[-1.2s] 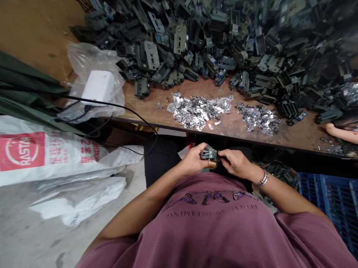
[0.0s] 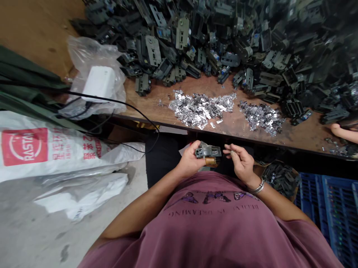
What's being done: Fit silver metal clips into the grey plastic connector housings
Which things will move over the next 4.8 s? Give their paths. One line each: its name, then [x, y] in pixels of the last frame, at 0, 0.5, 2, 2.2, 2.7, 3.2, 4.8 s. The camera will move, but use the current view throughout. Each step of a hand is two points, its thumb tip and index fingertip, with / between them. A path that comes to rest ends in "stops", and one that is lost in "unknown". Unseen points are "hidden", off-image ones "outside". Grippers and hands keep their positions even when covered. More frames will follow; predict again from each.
left hand: [217, 160]/[207, 152] [214, 166]/[211, 152] [213, 154]/[211, 144] [214, 154]/[211, 144] [214, 156]/[209, 149] [220, 162]/[211, 144] [207, 143]/[206, 148]
right hand: [231, 153]/[228, 146] [219, 153]/[214, 147] [212, 146]/[209, 147] [212, 148]/[209, 148] [213, 149]/[209, 149] [214, 153]/[209, 148] [272, 103]/[274, 96]

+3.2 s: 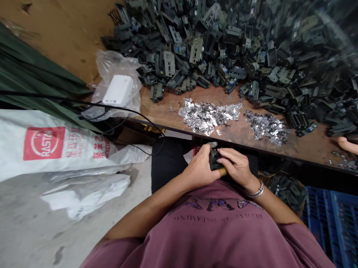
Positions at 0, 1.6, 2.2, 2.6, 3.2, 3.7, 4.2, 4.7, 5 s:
grey plastic connector housing: hidden [272, 107] [243, 129] [222, 148] [215, 146] [220, 154] [217, 160] [217, 162] [215, 162]
left hand: [225, 169]/[217, 151] [213, 149]/[211, 154] [233, 154]/[231, 150] [233, 153]/[227, 152] [226, 154]/[219, 148] [229, 163]/[225, 152] [228, 171]/[222, 159] [225, 172]/[221, 160] [224, 171]/[218, 160]
right hand: [220, 159]/[216, 154] [278, 114]/[279, 107] [253, 132]/[250, 132] [249, 120]/[247, 121] [238, 135]/[239, 137] [232, 154]/[230, 157] [233, 165]/[225, 166] [228, 164]/[225, 166] [228, 165]/[225, 165]

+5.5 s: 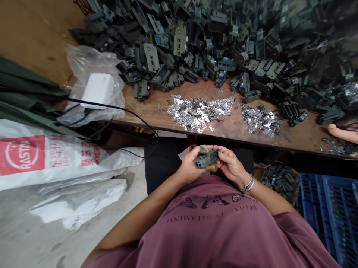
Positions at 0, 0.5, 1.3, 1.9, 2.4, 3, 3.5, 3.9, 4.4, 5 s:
grey plastic connector housing: [206, 158] [200, 157] [201, 148] [203, 152] [200, 151] [192, 157] [196, 166] hidden hidden hidden
grey plastic connector housing: [252, 96] [252, 96] [252, 96] [252, 96] [252, 96] [252, 96] [252, 96] [249, 96] [213, 146] [214, 148]
small silver metal clip: [211, 128] [211, 128] [204, 148] hidden hidden hidden hidden hidden hidden hidden
left hand: [215, 168]/[210, 152] [206, 153]/[208, 145] [210, 157]/[205, 148] [209, 161]/[204, 154] [204, 152]/[199, 159] [184, 138]/[195, 146] [206, 151]/[201, 159] [218, 150]/[216, 148] [213, 147]/[215, 147] [224, 153]/[216, 148]
right hand: [217, 153]/[213, 149] [214, 132]/[213, 132] [207, 148]/[205, 150] [211, 153]/[204, 153] [218, 153]/[213, 152] [236, 138]/[233, 137] [254, 111]/[254, 105] [252, 99]/[248, 102] [236, 132]/[229, 126] [238, 128]/[237, 127]

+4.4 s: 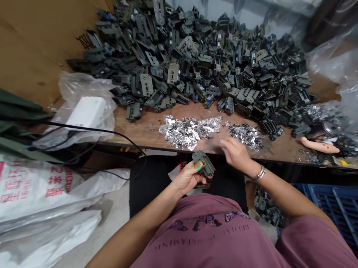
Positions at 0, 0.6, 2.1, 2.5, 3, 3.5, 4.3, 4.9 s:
grey plastic connector housing: [204, 163] [204, 166] [200, 176] [199, 174] [195, 170] [188, 174] [199, 167] [196, 169]
left hand: [204, 164]/[206, 164] [215, 170]/[207, 165] [210, 185]/[207, 172] [209, 181]/[202, 170] [200, 170]/[202, 165] [197, 163]/[195, 162] [207, 175]/[205, 163] [206, 176]/[202, 168]
right hand: [224, 149]/[218, 144] [227, 144]/[226, 143] [213, 176]/[210, 179] [209, 169]/[206, 168] [206, 164]/[200, 159] [214, 142]/[212, 144] [203, 169]/[202, 169] [204, 169]/[201, 167]

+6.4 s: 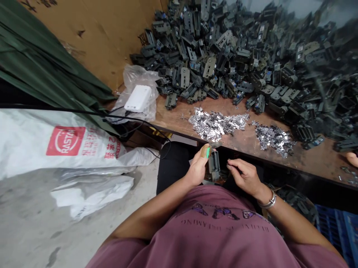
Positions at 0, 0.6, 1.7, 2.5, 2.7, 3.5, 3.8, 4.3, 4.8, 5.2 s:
grey plastic connector housing: [214, 164] [211, 172] hidden hidden hidden hidden hidden hidden hidden hidden
grey plastic connector housing: hidden hidden [230, 146] [226, 147] [226, 146] [233, 150] [232, 155] [228, 157] stops
small silver metal clip: hidden hidden hidden [243, 139] [246, 142] [244, 149] [245, 153] hidden hidden hidden
left hand: [213, 151]/[217, 152] [217, 159]/[212, 168] [239, 147]/[235, 148] [236, 153]/[229, 151] [236, 151]/[228, 149] [241, 158]/[233, 149] [240, 163]/[235, 153] [236, 167]/[233, 156] [236, 165]/[233, 155] [235, 168]/[227, 161]
right hand: [230, 167]/[225, 164] [256, 122]/[259, 115] [253, 128]/[249, 126] [246, 141]/[245, 140] [248, 144]/[248, 145] [247, 150]/[243, 151] [247, 157]/[243, 156] [244, 164]/[236, 161] [243, 160]/[236, 159] [242, 165]/[237, 165]

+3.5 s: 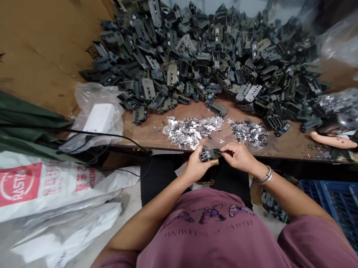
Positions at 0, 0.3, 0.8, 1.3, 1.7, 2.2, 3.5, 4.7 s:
grey plastic connector housing: [210, 154] [209, 160] [205, 163] [205, 161] [204, 164] [205, 165] [198, 165] [193, 165]
left hand: [218, 161]/[210, 153] [217, 167]/[212, 157] [214, 171]/[210, 161] [214, 169]/[210, 159] [213, 173]/[205, 167] [214, 174]/[207, 166] [207, 176]/[201, 161] [200, 155]/[197, 156]
right hand: [223, 152]/[220, 153] [223, 158]/[220, 159] [221, 166]/[213, 165] [220, 163]/[213, 164] [219, 167]/[214, 169] [220, 167]/[214, 166] [209, 163]/[207, 159] [220, 137]/[220, 137]

